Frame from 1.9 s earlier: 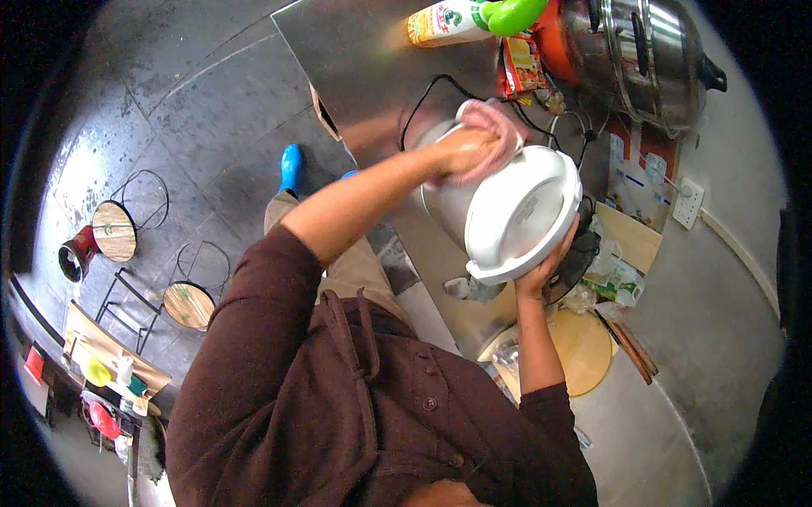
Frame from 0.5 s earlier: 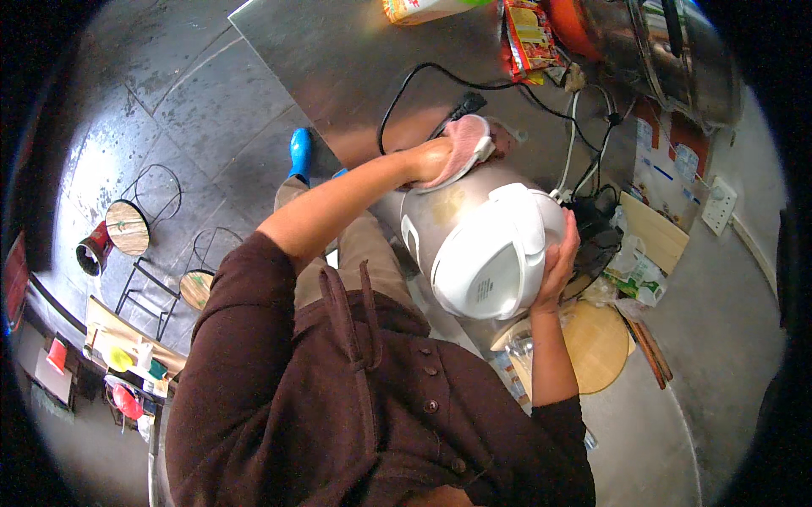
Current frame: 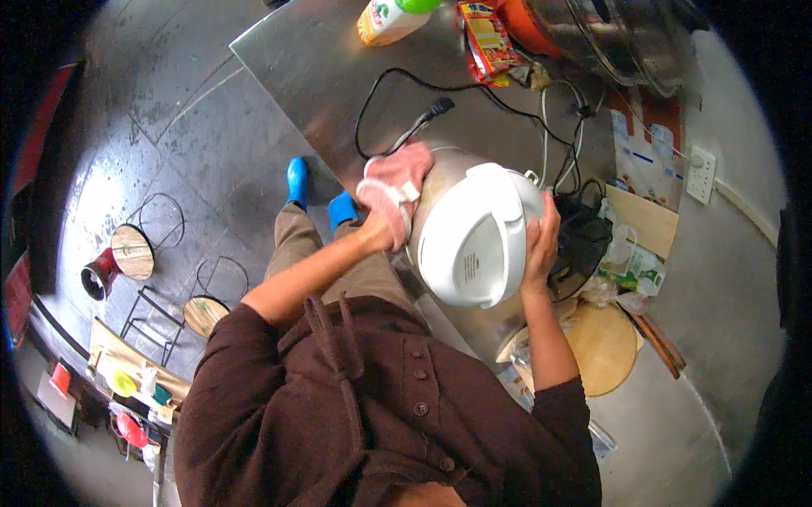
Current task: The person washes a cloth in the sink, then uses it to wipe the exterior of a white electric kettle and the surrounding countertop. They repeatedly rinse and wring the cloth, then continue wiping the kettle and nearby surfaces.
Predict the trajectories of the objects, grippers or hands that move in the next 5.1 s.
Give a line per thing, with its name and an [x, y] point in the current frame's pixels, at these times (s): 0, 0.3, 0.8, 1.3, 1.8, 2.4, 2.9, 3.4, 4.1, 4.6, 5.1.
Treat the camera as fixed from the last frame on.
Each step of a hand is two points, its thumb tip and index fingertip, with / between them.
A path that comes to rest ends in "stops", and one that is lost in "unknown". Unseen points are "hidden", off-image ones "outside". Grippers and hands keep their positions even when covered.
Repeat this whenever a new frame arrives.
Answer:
white electric cooker with lid handle: [473, 228] [469, 228] [471, 227] [471, 226] [466, 222] [469, 227] [467, 230] [469, 219] [493, 211] stops
pink cloth: [396, 185] [465, 139] [472, 140] [462, 139] [469, 131] [483, 166] [491, 170] [388, 179] [455, 133] [426, 159] [443, 180]
left hand: [406, 215]/[411, 195] [481, 163]/[485, 164] [478, 173]/[494, 158] [477, 171]/[481, 159] [470, 172]/[489, 155] [489, 189]/[500, 163] [491, 193]/[516, 160] [427, 160]/[428, 143] [471, 145]/[477, 135] [442, 164]/[447, 143] [459, 195]/[471, 166]
right hand: [533, 218]/[548, 193] [530, 215]/[546, 193] [524, 207]/[545, 188] [527, 210]/[544, 191] [526, 204]/[544, 185] [522, 199]/[542, 182] [519, 198]/[540, 182] [529, 198]/[545, 181] [523, 230]/[560, 202] stops

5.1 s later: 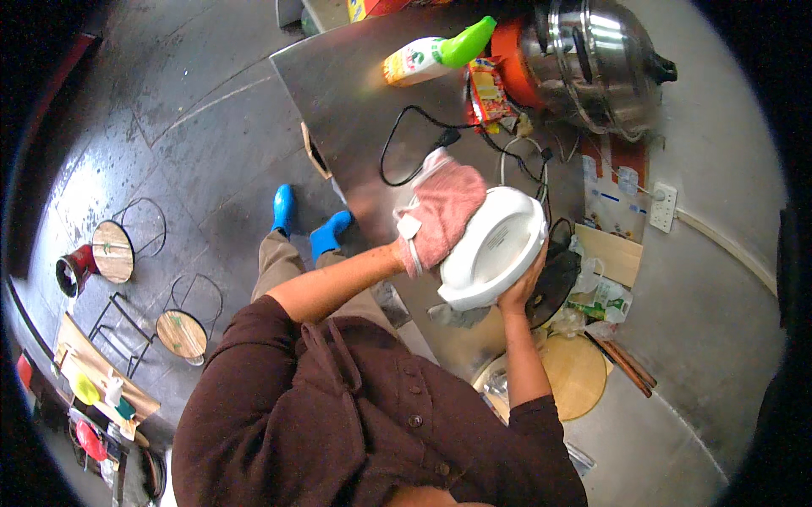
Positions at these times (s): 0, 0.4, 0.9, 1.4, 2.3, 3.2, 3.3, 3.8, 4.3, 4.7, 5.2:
white electric cooker with lid handle: [485, 243] [476, 235] [482, 239] [493, 239] [497, 238] [499, 226] [500, 222] [500, 216] [506, 218] [505, 200] [528, 212]
pink cloth: [440, 210] [449, 162] [406, 210] [456, 168] [439, 215] [435, 197] [436, 213] [463, 164] [451, 244] [450, 155] [485, 211]
left hand: [454, 225]/[465, 200] [473, 181]/[481, 179] [430, 180]/[428, 161] [476, 171]/[469, 167] [462, 217]/[469, 199] [461, 177]/[462, 157] [465, 193]/[462, 173] [491, 159]/[497, 146] [484, 212]/[481, 191] [494, 162]/[500, 148] [494, 238]/[505, 214]
right hand: [508, 255]/[539, 233] [505, 255]/[543, 236] [514, 255]/[542, 233] [509, 286]/[553, 269] [482, 276]/[533, 239] [490, 241]/[544, 220] [497, 226]/[549, 213] [540, 212]/[558, 187] [539, 210]/[556, 186] [538, 212]/[556, 190] [524, 199]/[534, 176]

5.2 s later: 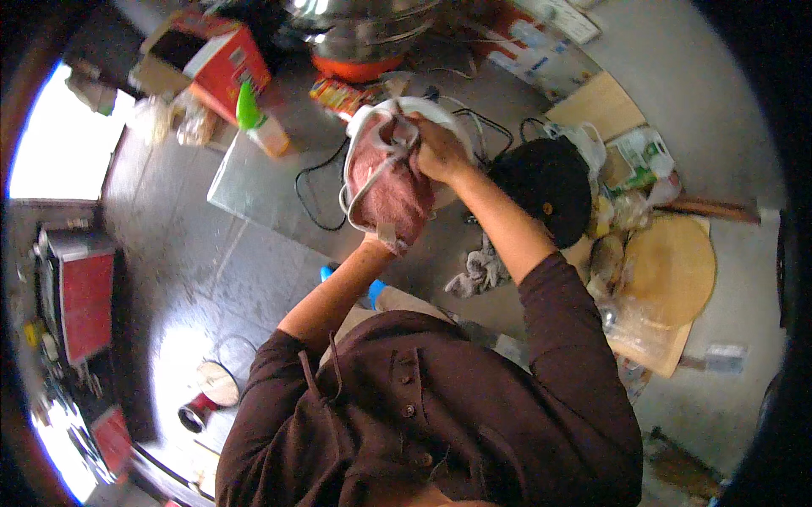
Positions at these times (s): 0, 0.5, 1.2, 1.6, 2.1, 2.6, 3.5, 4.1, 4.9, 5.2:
white electric cooker with lid handle: [419, 146] [407, 157] stops
pink cloth: [387, 177] [435, 243] [553, 122] [531, 114] [530, 111] [478, 89] [514, 104] [520, 107] hidden hidden
braided power cord: [438, 70] [438, 70] [438, 70] [438, 70] [438, 70] [438, 70] [441, 58] [507, 15] outside outside
left hand: [417, 189]/[409, 164] [442, 262]/[454, 245] [417, 157]/[423, 114] [413, 155]/[419, 115] [405, 155]/[407, 109] [407, 153]/[415, 111] [411, 88]/[408, 71] outside outside outside
right hand: [393, 141]/[388, 119] [466, 247]/[455, 237] [572, 109]/[561, 107] [519, 102]/[532, 101] [512, 103]/[525, 101] [450, 85]/[466, 76] [497, 105]/[511, 92] [495, 100]/[515, 98] [399, 28]/[402, 23] [398, 29]/[397, 24]

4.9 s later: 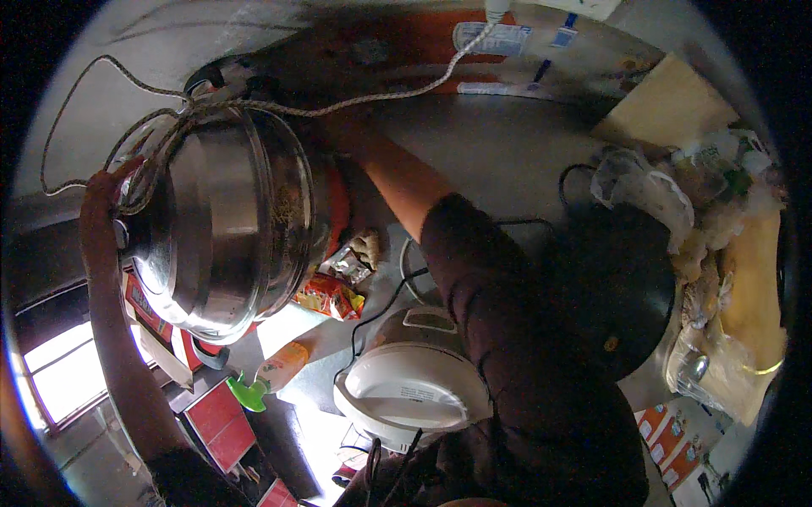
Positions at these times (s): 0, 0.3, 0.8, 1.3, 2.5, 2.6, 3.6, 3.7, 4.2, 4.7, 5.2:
pink cloth: hidden hidden [471, 177] hidden [466, 176] [483, 177] [461, 170] [455, 145] [467, 183] [440, 242] [505, 148]
braided power cord: [235, 106] [224, 110] [220, 106] [216, 115] [228, 94] [230, 93] [324, 94] [326, 81] [250, 82] [261, 72] [341, 78]
left hand: [101, 177]/[129, 164] [109, 182]/[130, 170] [117, 169]/[146, 157] [105, 185]/[138, 167] [128, 158]/[147, 142] [130, 159]/[148, 141] [119, 149]/[136, 137] [124, 146]/[140, 126] [130, 148]/[153, 137] [136, 136]/[156, 124] [147, 134]/[157, 119]
right hand: [320, 127]/[322, 110] [316, 144]/[311, 130] [490, 201]/[468, 194] [319, 155]/[308, 141] [479, 197]/[467, 176] [498, 196]/[484, 176] [451, 178]/[452, 169] [429, 137]/[412, 138] [461, 208]/[464, 186] [424, 273]/[414, 260] [490, 163]/[487, 143]

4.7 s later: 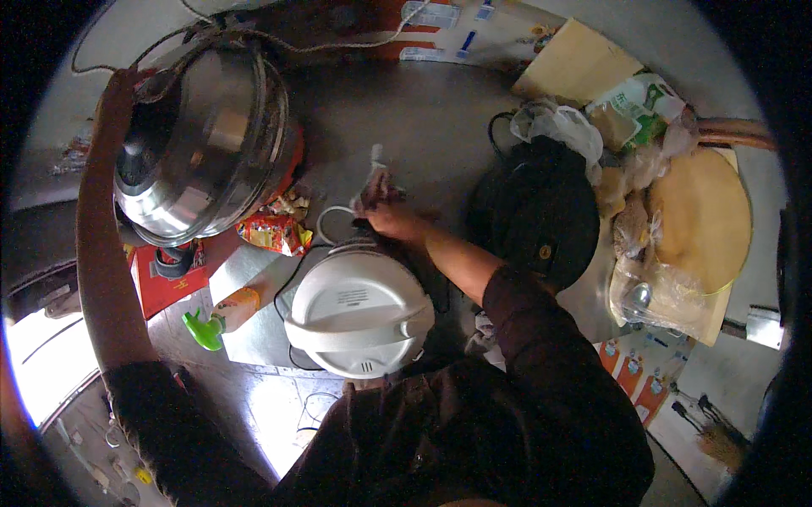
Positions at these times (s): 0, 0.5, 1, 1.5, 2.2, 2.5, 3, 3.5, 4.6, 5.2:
white electric cooker with lid handle: [359, 312] [359, 312] [359, 312] [359, 312] [341, 302] [335, 299] [334, 294] [365, 315] [409, 326] [409, 326]
pink cloth: [378, 193] [431, 106] [427, 240] [449, 350] [465, 375] stops
grey cloth: [485, 340] [485, 340] [485, 340] [485, 340] [485, 340] [498, 318] [493, 314] stops
braided power cord: [241, 34] [304, 45] [280, 108] [257, 202] [352, 144] stops
red and yellow snack packet: [274, 233] [274, 233] [274, 233] [274, 233] [274, 233] [274, 233] [274, 233] [274, 233] [260, 234] [253, 271]
right hand: [365, 217]/[355, 208] [422, 115]/[420, 101] [416, 235]/[410, 210] [448, 310]/[444, 294] [442, 358]/[439, 340] [492, 314]/[505, 292] [415, 324]/[425, 268] [407, 340]/[416, 286] [479, 344]/[494, 312] [508, 315]/[511, 305]

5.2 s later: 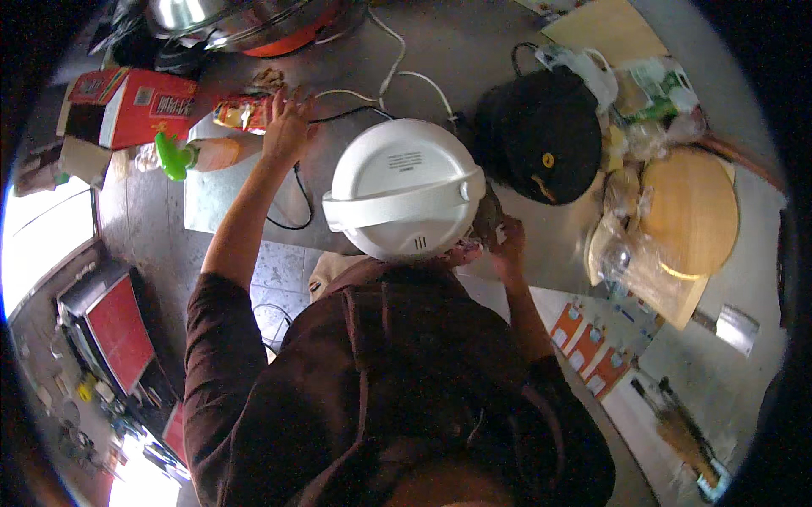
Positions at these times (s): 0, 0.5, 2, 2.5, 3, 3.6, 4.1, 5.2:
pink cloth: [464, 253] [447, 267] [332, 58] [385, 53] [310, 84] [151, 320] [210, 199] [225, 202]
grey cloth: [488, 217] [488, 217] [488, 217] [488, 217] [488, 217] [488, 217] [488, 217] [569, 94]
left hand: [315, 125]/[314, 96] [288, 196]/[283, 172] [236, 286]/[223, 274] [226, 277]/[215, 266] [241, 326]/[226, 320] [175, 301]/[186, 276] [224, 204]/[221, 187] [378, 225]/[380, 168]
right hand: [495, 229]/[499, 219] [447, 256]/[454, 249] [355, 61]/[356, 46] [400, 54]/[404, 50] [323, 56]/[331, 45] [184, 329]/[167, 305] [421, 278]/[436, 271] [624, 97]/[601, 85]

